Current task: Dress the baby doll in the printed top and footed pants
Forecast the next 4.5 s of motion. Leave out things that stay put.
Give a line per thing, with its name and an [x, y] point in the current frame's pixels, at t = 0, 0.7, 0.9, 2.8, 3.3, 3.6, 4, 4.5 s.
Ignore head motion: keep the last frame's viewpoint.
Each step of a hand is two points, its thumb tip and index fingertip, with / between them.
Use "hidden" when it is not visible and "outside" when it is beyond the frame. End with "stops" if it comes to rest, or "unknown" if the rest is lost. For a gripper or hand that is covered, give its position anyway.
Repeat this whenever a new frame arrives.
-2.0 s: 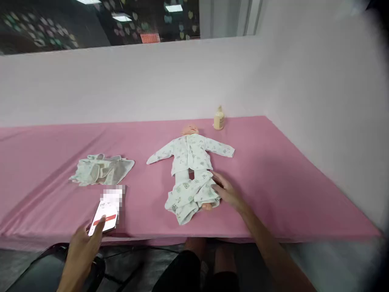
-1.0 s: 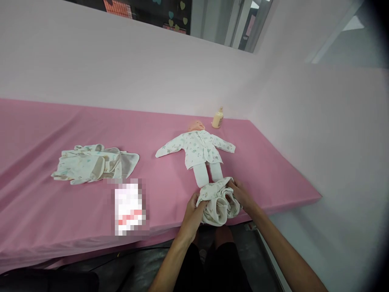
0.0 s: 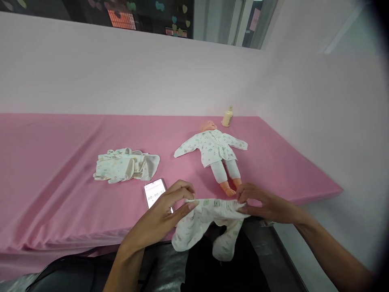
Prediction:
smartphone: [157, 195] [157, 195] [162, 191] outside outside outside [148, 256] hidden
printed footed baby pants: [210, 221] [243, 226] [234, 221] hidden hidden hidden [286, 165] [286, 165]
left hand: [192, 202]/[193, 207] [251, 205]/[245, 198] [183, 188]/[160, 182] outside outside outside [206, 175]/[206, 171] [211, 136]/[213, 137]
right hand: [245, 205]/[245, 200] [246, 216]/[241, 198] [246, 210]/[240, 199] unknown

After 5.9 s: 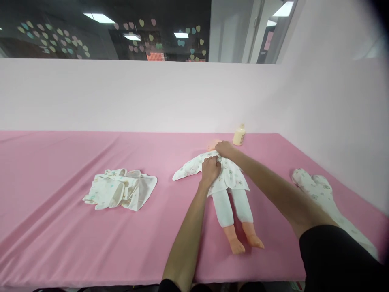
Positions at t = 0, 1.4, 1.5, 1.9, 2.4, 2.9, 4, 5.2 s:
left hand: [217, 163]/[218, 157] [214, 153]/[217, 155] [213, 152]/[215, 154] [215, 157]/[219, 153] [218, 158]/[220, 159] [222, 158]/[223, 159] [220, 161]/[220, 160] [227, 164]/[229, 166]
right hand: [220, 153]/[218, 151] [223, 151]/[224, 152] [225, 150]/[226, 150] [223, 158]/[224, 159] [223, 160]/[222, 160] [227, 157]/[228, 160] [228, 160]/[233, 161] [232, 165]/[233, 167]

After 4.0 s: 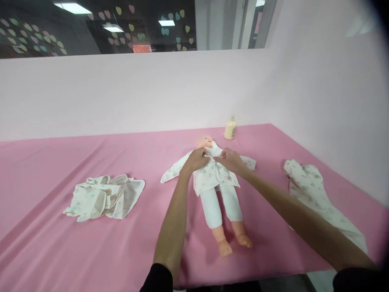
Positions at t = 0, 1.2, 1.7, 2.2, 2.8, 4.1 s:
left hand: [207, 159]/[208, 158] [214, 162]/[217, 164] [205, 156]/[204, 159] unknown
right hand: [216, 158]/[222, 158] [220, 162]/[221, 164] [234, 156]/[235, 156] [251, 159]/[253, 158] [196, 162]/[194, 156] [187, 164]/[181, 160]

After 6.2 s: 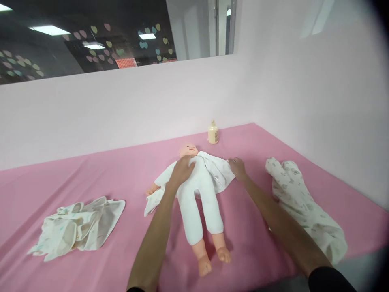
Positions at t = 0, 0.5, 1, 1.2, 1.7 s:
printed baby top: [214, 170] [220, 168] [228, 169] stops
left hand: [194, 162]/[195, 156] [207, 166]/[207, 164] [215, 165]/[216, 162] stops
right hand: [230, 159]/[231, 163] [237, 147]/[238, 154] [245, 137]/[248, 146] stops

